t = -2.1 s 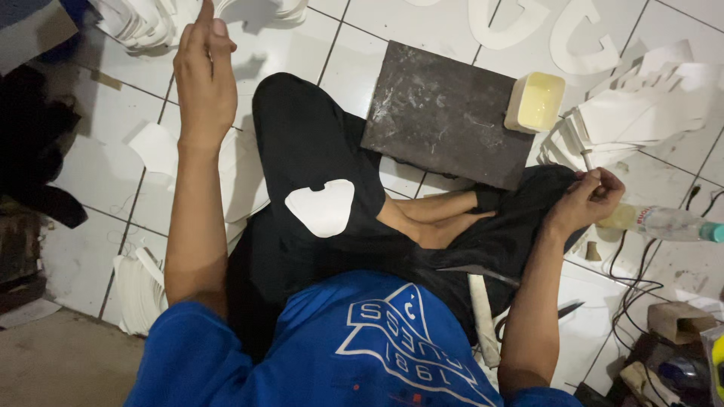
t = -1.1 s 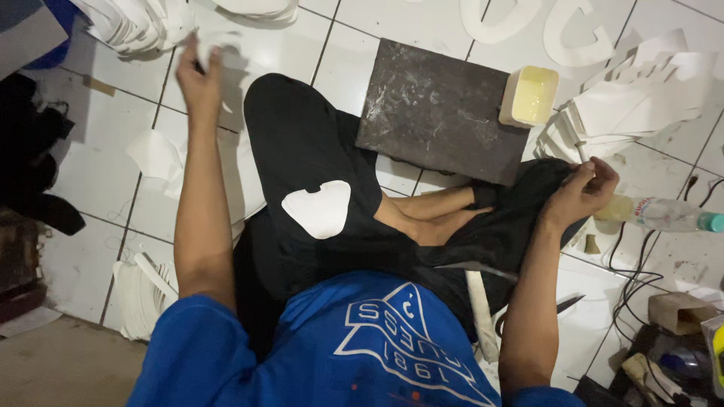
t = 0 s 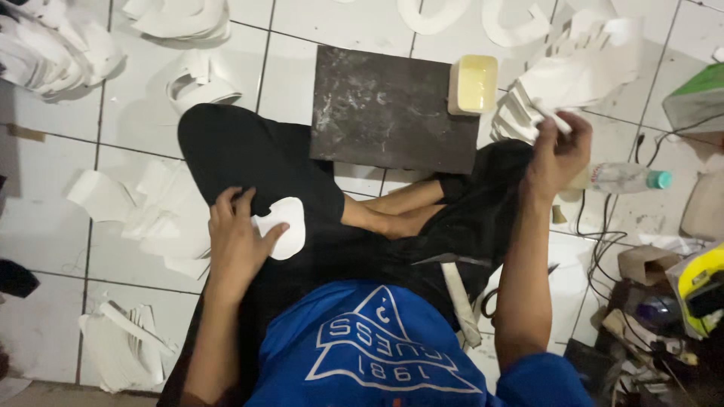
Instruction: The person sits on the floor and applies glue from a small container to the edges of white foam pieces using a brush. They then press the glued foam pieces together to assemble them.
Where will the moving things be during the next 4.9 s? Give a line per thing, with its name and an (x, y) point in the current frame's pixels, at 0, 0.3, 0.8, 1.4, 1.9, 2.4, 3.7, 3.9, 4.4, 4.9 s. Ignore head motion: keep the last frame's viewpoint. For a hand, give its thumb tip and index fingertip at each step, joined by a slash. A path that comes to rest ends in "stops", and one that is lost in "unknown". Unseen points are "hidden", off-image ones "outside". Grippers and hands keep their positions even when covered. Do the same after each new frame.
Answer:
white-handled glue brush: (552, 116) (480, 83) (487, 75) (479, 126) (489, 118) (510, 112) (500, 189) (491, 185) (478, 187) (472, 187)
stack of notched white foam pieces: (283, 227) (285, 228) (323, 147) (349, 122) (356, 125) (361, 122) stops
notched white foam piece: hidden hidden hidden hidden (339, 105) (335, 123) (397, 185) (404, 193) (409, 199) (407, 200)
left hand: (287, 226)/(252, 189) (285, 227)/(269, 218) (324, 146)/(313, 122) (342, 130)/(317, 90) (335, 111)/(323, 104) (347, 118)/(334, 104) (409, 192)/(418, 155) (416, 205)/(426, 163) (421, 210)/(431, 172) (423, 210)/(432, 175)
right hand: (552, 120)/(561, 117) (474, 85)/(483, 77) (475, 76)/(489, 76) (468, 124)/(486, 125) (491, 118)/(495, 115) (511, 116)/(515, 105) (502, 194)/(508, 151) (486, 191)/(515, 128) (468, 198)/(482, 159) (462, 199)/(476, 157)

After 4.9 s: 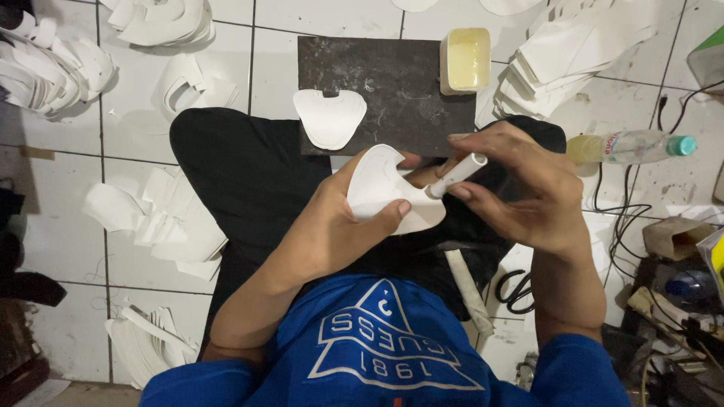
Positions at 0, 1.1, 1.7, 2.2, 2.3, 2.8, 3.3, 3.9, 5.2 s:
white-handled glue brush: (458, 174) (465, 168) (459, 175) (502, 168) (501, 164) (479, 177) (461, 172) (476, 182) (439, 174)
notched white foam piece: (390, 193) (369, 180) (373, 170) (371, 161) (369, 156) (377, 159) (387, 170) (379, 156) (369, 143)
left hand: (407, 203)/(416, 165) (390, 178)/(399, 147) (384, 179)/(387, 126) (355, 152)/(380, 117) (355, 153)/(376, 114) (391, 169)/(391, 161) (398, 178)/(393, 170) (387, 172)/(389, 157) (383, 158)/(382, 140)
right hand: (448, 189)/(459, 142) (452, 172)/(473, 147) (450, 180)/(470, 161) (498, 179)/(536, 161) (497, 170)/(533, 162) (463, 179)/(480, 166) (447, 175)/(451, 168) (465, 181)/(464, 175) (441, 173)/(433, 169)

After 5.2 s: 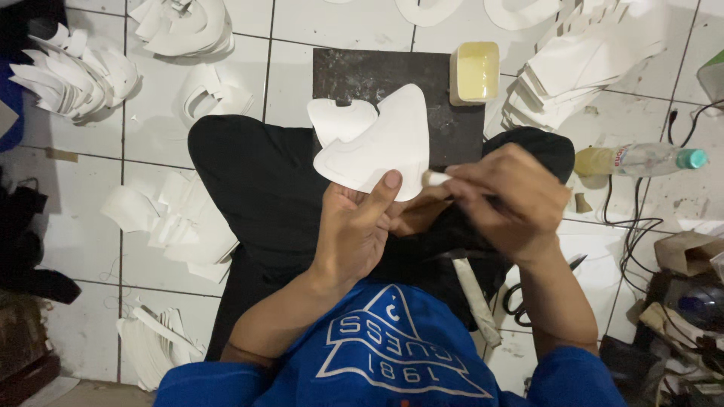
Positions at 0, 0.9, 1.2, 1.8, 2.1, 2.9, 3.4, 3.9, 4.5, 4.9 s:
white-handled glue brush: (448, 181) (447, 224) (517, 187) (462, 174) (463, 179) (560, 93) (483, 68) (499, 82) (494, 109) (503, 133)
notched white foam piece: (381, 150) (389, 177) (376, 195) (386, 197) (382, 194) (368, 171) (374, 175) (360, 169) (374, 172) (382, 181)
left hand: (395, 164)/(394, 148) (389, 198)/(406, 185) (395, 198)/(399, 173) (407, 197)/(408, 171) (397, 194)/(402, 166) (369, 162)/(380, 139) (384, 173)/(382, 148) (375, 163)/(368, 139) (392, 161)/(383, 144) (400, 174)/(392, 150)
right hand: (450, 180)/(442, 176) (455, 222)/(436, 217) (499, 208)/(506, 183) (446, 173)/(453, 163) (459, 169)/(451, 170) (534, 89)/(548, 83) (480, 71)/(482, 60) (490, 88)/(497, 78) (479, 110)/(491, 103) (491, 137)/(500, 122)

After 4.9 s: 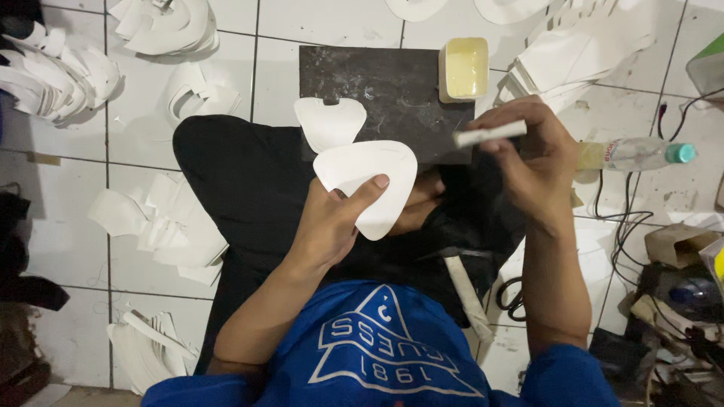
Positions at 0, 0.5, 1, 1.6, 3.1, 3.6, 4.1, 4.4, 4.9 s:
white-handled glue brush: (490, 133) (443, 156) (445, 166) (444, 176) (438, 202) (424, 207) (455, 188) (450, 189) (531, 121)
notched white foam piece: (369, 183) (371, 184) (371, 172) (374, 175) (365, 158) (373, 163) (357, 157) (370, 157) (338, 77)
left hand: (387, 177)/(379, 151) (388, 175)/(388, 154) (388, 171)/(391, 158) (382, 189)/(379, 159) (380, 179)/(375, 150) (386, 175)/(387, 171) (373, 156)/(385, 169) (382, 175)/(378, 144) (343, 91)/(341, 76)
right hand: (478, 137)/(487, 121) (427, 163)/(435, 149) (434, 174)/(439, 158) (440, 176)/(435, 168) (427, 202)/(429, 191) (415, 204)/(413, 198) (447, 190)/(444, 185) (439, 189)/(442, 180) (529, 119)/(538, 116)

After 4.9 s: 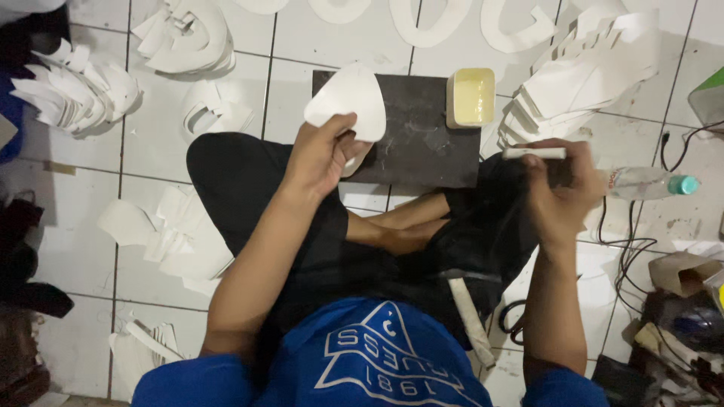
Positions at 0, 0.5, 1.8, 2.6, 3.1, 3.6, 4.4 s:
white-handled glue brush: (534, 153) (549, 142) (541, 135) (473, 89) (482, 119) (475, 134) (482, 131)
notched white foam piece: (348, 104) outside (264, 42) stops
left hand: (353, 117)/(352, 102) outside (265, 43)/(260, 52) (282, 143)/(261, 133) (333, 139)/(297, 120) (335, 142)/(301, 123) (337, 145)/(313, 133)
right hand: (532, 151)/(541, 149) (553, 140)/(550, 142) (542, 134)/(543, 135) (471, 98)/(473, 86) (474, 123)/(485, 114) (461, 138)/(476, 132) (474, 139)/(490, 128)

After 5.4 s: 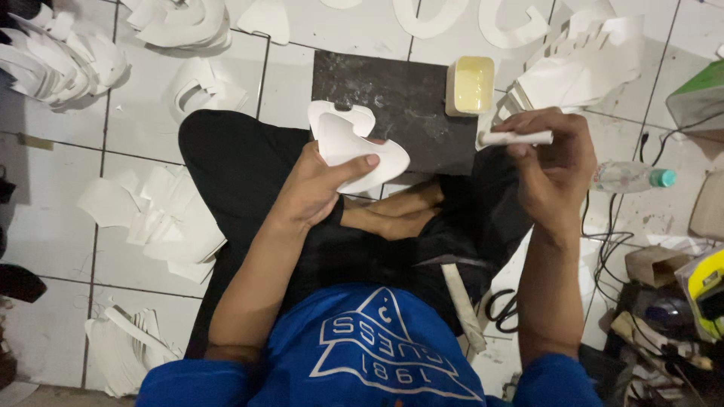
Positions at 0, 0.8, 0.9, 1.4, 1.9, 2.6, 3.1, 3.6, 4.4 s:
white-handled glue brush: (515, 138) (442, 180) (440, 179) (448, 190) (460, 186) (466, 177) (459, 187) (486, 177) (541, 90)
notched white foam piece: (359, 157) (383, 196) (383, 196) (374, 191) (371, 188) (372, 185) (373, 185) (387, 198) (350, 159)
left hand: (375, 161)/(377, 144) (397, 206)/(410, 169) (398, 207)/(412, 171) (393, 200)/(404, 164) (392, 195)/(404, 162) (391, 188)/(398, 147) (392, 184)/(397, 144) (405, 202)/(411, 160) (336, 149)/(347, 124)
right hand: (516, 142)/(530, 131) (447, 180)/(434, 172) (443, 181)/(432, 171) (450, 192)/(439, 181) (462, 185)/(452, 178) (469, 174)/(471, 168) (462, 176)/(462, 183) (480, 176)/(492, 170) (534, 90)/(550, 77)

